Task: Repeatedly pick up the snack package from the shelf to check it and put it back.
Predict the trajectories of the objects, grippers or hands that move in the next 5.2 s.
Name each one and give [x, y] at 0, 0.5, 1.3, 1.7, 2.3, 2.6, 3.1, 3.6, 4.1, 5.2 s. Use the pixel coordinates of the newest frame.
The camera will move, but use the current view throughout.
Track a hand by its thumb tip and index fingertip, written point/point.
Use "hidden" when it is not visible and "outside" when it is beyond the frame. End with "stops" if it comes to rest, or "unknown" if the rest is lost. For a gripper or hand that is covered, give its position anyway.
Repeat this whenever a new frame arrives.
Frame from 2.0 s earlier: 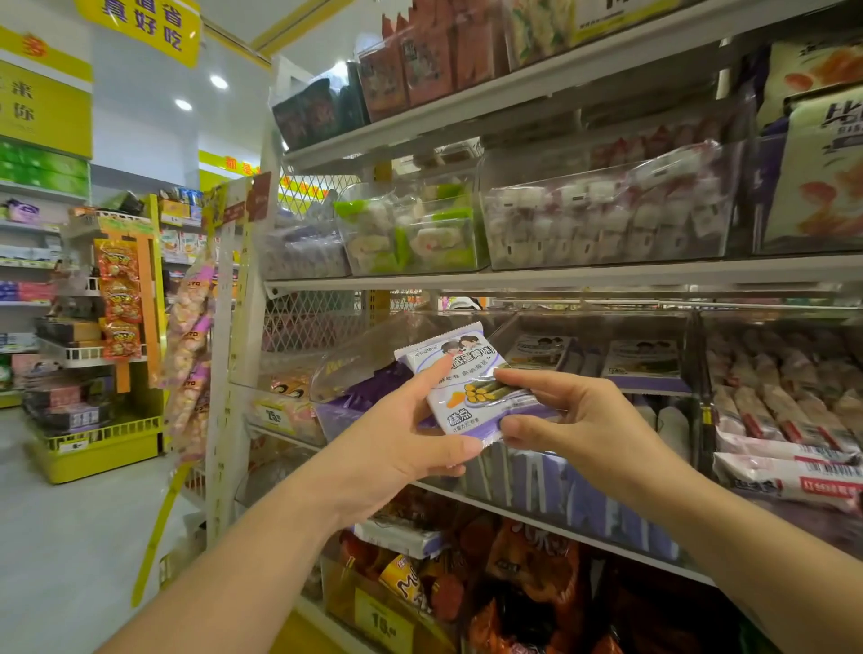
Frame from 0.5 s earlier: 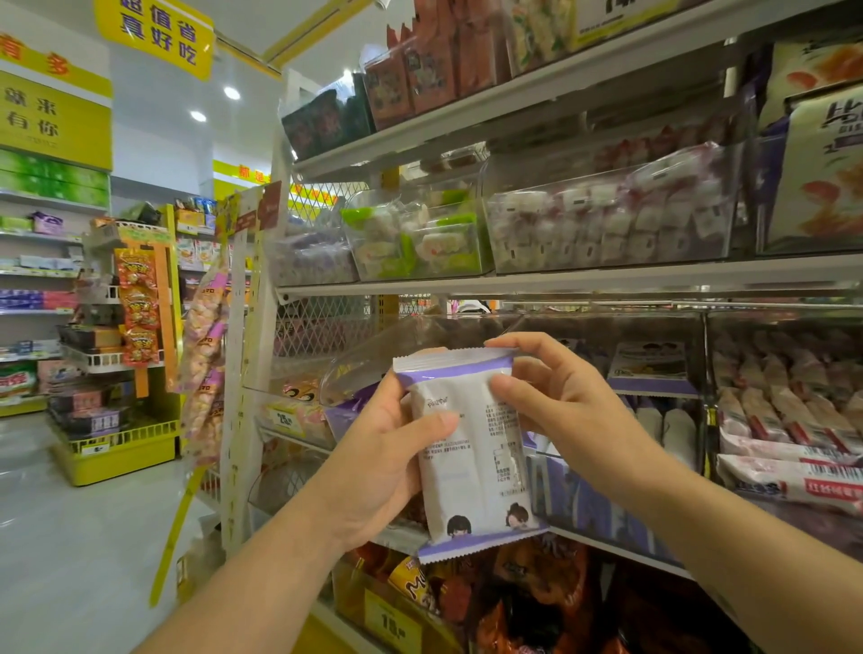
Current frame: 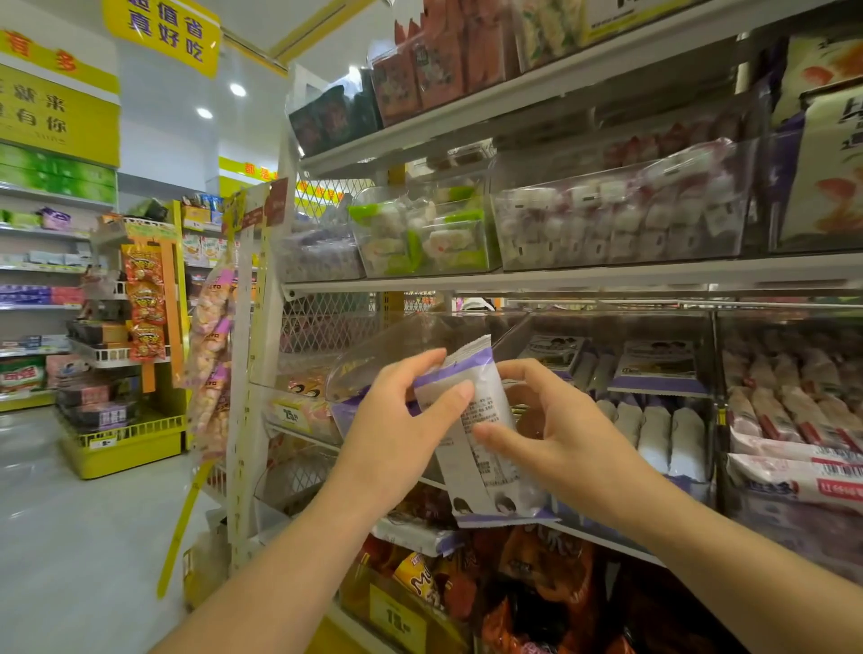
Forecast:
white and purple seaweed roll packet: [483, 436] [477, 442] [491, 422] [478, 412] [471, 438] [473, 441] [547, 393] [557, 340] [562, 338] [595, 347]
white and purple seaweed roll packet: [657, 363] [657, 363] [657, 363] [657, 363] [657, 363] [657, 363] [657, 363] [601, 350] [629, 347] [650, 322]
left hand: [463, 381]/[443, 332] [443, 397]/[445, 343] [502, 462]/[447, 335] [469, 394]/[449, 341] [464, 434]/[486, 385] [464, 418]/[487, 393] [546, 423]/[538, 359] [530, 368]/[551, 343] [524, 387]/[545, 364] [598, 371]/[604, 346]
right hand: [469, 424]/[474, 378] [449, 454]/[456, 386] [476, 397]/[469, 356] [491, 373]/[466, 363] [480, 449]/[460, 400] [478, 505]/[471, 376] [532, 400]/[542, 353] [607, 370]/[589, 352] [625, 369]/[607, 356] [650, 351]/[617, 314]

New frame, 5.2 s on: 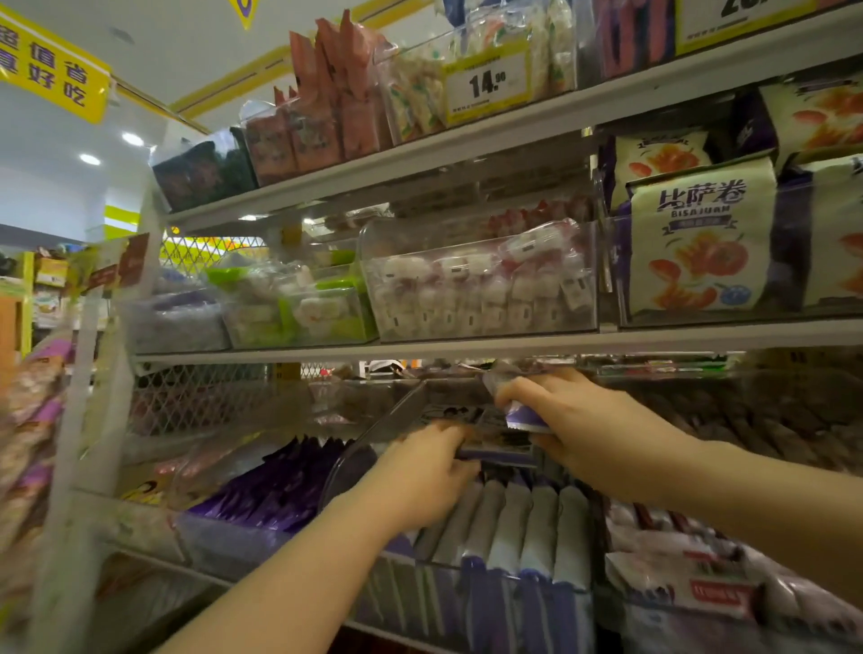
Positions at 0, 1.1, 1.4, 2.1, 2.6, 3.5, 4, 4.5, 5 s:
white and purple seaweed roll packet: [465, 434] [404, 488] stops
white and purple seaweed roll packet: [519, 402] outside outside outside [325, 633] outside outside [294, 644] [300, 621]
left hand: [480, 453]/[487, 422] outside/[328, 585] [284, 610]/[313, 614] outside/[314, 632] outside/[264, 611] outside/[250, 568] outside/[270, 581] [260, 583]/[272, 516] [300, 647]/[262, 503]
right hand: [527, 430]/[491, 391] [359, 558]/[339, 548] [316, 640]/[287, 632] outside [340, 634]/[316, 620] outside/[301, 621] outside [278, 641]/[264, 577] [305, 607]/[290, 556]

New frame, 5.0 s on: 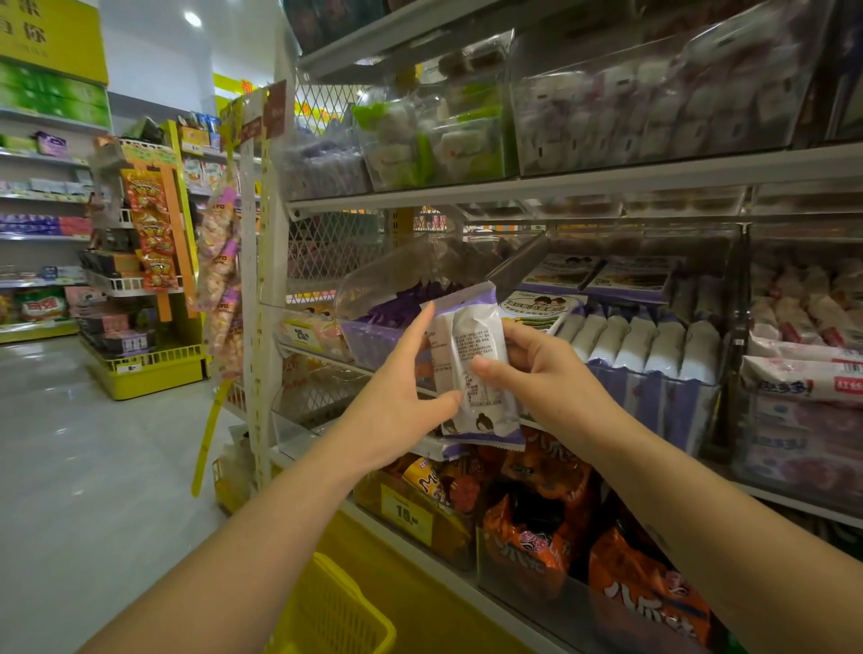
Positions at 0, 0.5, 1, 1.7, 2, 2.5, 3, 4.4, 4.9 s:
white and purple seaweed roll packet: [473, 367] [456, 357] [517, 332] [563, 259] [543, 267] [557, 257] [555, 258] [546, 274] [631, 269]
left hand: [464, 391]/[432, 294] [443, 359]/[446, 309] [480, 304]/[515, 289] [549, 343]/[546, 312] [528, 341]/[541, 307] [519, 345]/[529, 338] [516, 306]/[526, 304] [525, 321]/[562, 276] [524, 324]/[562, 282]
right hand: [473, 362]/[459, 329] [454, 364]/[436, 306] [511, 427]/[481, 314] [579, 266]/[558, 256] [544, 284]/[535, 252] [563, 273]/[549, 253] [580, 282]/[564, 254] [565, 280]/[540, 273] [647, 287]/[611, 237]

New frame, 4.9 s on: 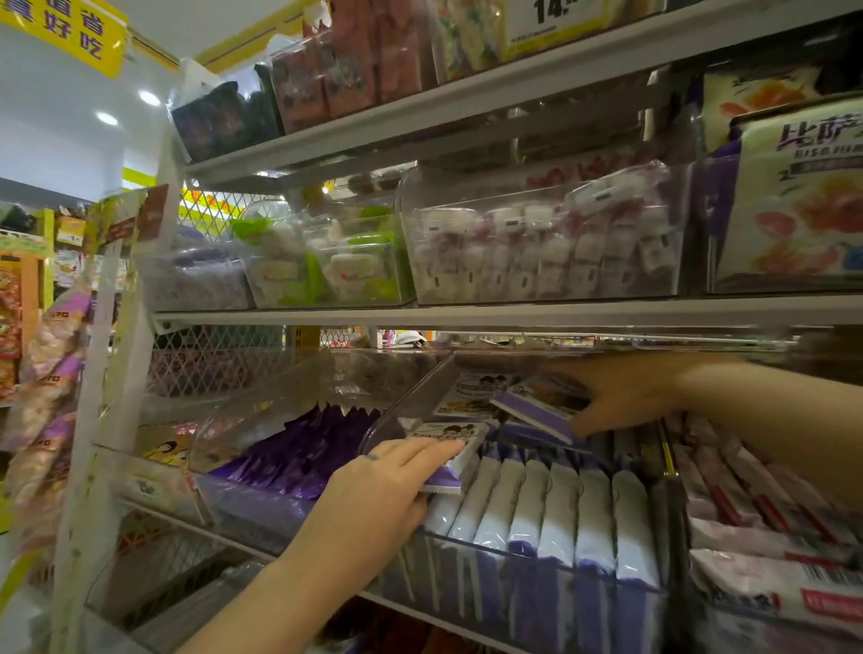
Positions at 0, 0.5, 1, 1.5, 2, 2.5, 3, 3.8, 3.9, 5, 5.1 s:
white and purple seaweed roll packet: [442, 449] [446, 449] [425, 407] [474, 386] [471, 371] [457, 381] [438, 393] [461, 377] [468, 377] [455, 384] [457, 384]
white and purple seaweed roll packet: [543, 405] [554, 407] [541, 406] [537, 400] [527, 397] [480, 391] [459, 401] [483, 380] [489, 379] [483, 388] [484, 387]
white and purple seaweed roll packet: [542, 432] [542, 432] [542, 425] [540, 419] [542, 416] [498, 396] [483, 386] [499, 379] [504, 378] [522, 394] [521, 394]
white and purple seaweed roll packet: [475, 395] [475, 395] [475, 395] [464, 381] [455, 368] [447, 357] [423, 395] hidden hidden [436, 378] [437, 378]
left hand: [428, 484]/[470, 430] [432, 482]/[471, 428] [412, 442]/[425, 388] [473, 439]/[502, 397] [474, 384]/[482, 373] [453, 371]/[452, 362] [431, 409]/[455, 343] [470, 401]/[472, 343] [473, 399]/[473, 344] [452, 418]/[461, 359] [449, 419]/[460, 363]
right hand: [562, 429]/[519, 367] [567, 422]/[515, 371] [551, 433]/[518, 385] [557, 437]/[514, 387] [548, 410]/[504, 379] [496, 386]/[479, 349] [453, 408]/[441, 343] [467, 401]/[458, 367] [476, 403]/[470, 364] [513, 424]/[492, 350] [513, 415]/[492, 350]

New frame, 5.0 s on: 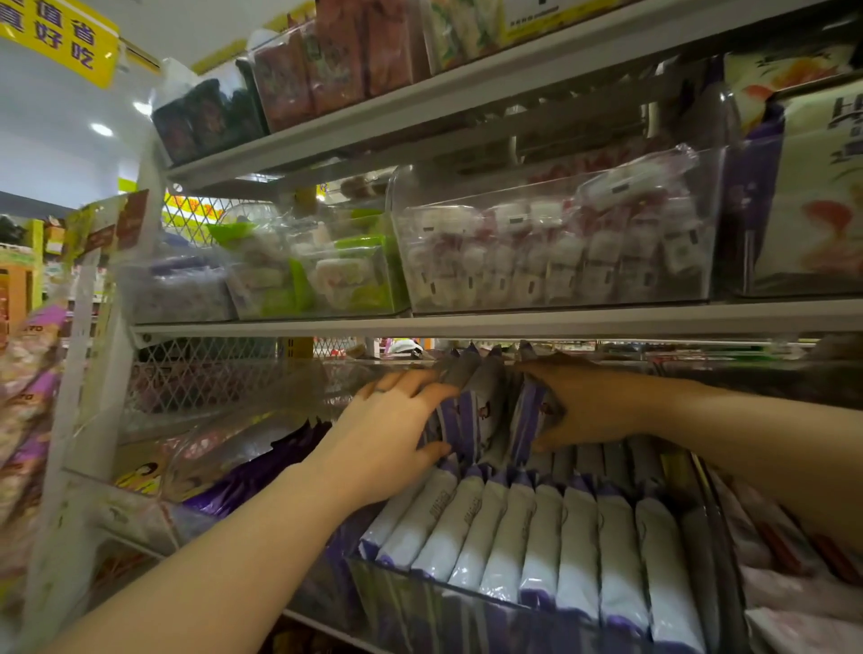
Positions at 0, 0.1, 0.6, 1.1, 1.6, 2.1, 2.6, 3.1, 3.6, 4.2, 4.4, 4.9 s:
white and purple seaweed roll packet: [529, 409] [528, 408] [505, 407] [522, 384] stops
white and purple seaweed roll packet: [391, 516] [391, 516] [391, 516] [391, 516] [364, 551] [375, 459] [295, 545] outside outside outside outside outside
left hand: [453, 438]/[461, 372] [449, 440]/[460, 377] [420, 454]/[439, 400] [369, 537]/[386, 513] [330, 559]/[349, 535] [367, 481]/[369, 449] [239, 506]/[291, 495] outside outside outside outside outside
right hand: [520, 445]/[496, 361] [520, 434]/[495, 361] [484, 421]/[473, 356] [421, 520]/[395, 505] [362, 527]/[351, 541] [377, 379]/[383, 389] [278, 493]/[313, 504] outside outside outside outside outside

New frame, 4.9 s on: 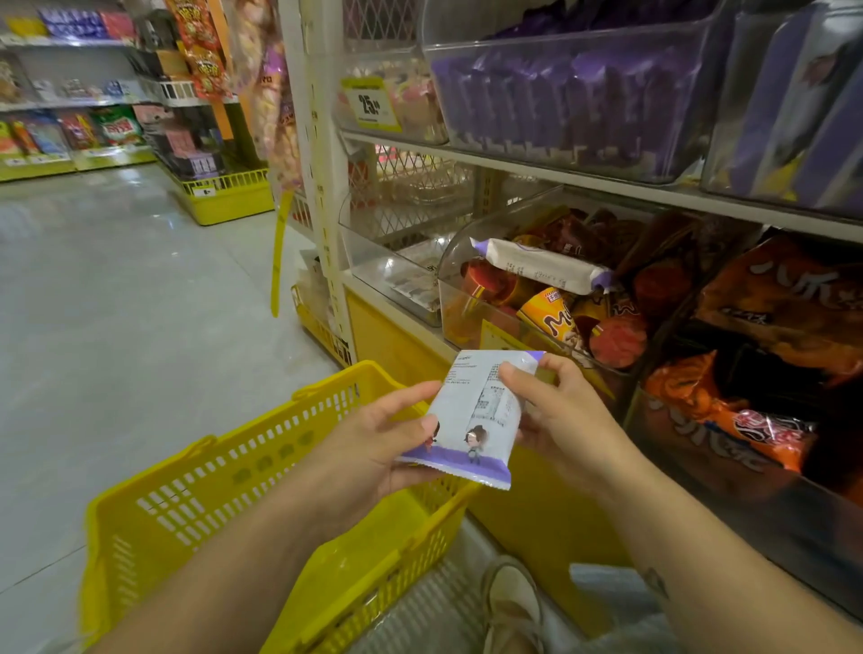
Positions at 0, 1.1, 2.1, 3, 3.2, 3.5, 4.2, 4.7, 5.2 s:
white and purple seaweed roll packet: [475, 414] [478, 448] [590, 367] hidden hidden hidden hidden hidden hidden
white and purple seaweed roll packet: outside outside outside outside outside outside [859, 40] outside outside
left hand: [441, 428]/[447, 387] [454, 422]/[458, 395] [541, 369]/[555, 301] outside outside outside outside outside/[770, 11] outside
right hand: [495, 367]/[510, 355] [460, 414]/[474, 372] [602, 374]/[595, 292] outside outside outside [813, 5]/[752, 53] outside unknown

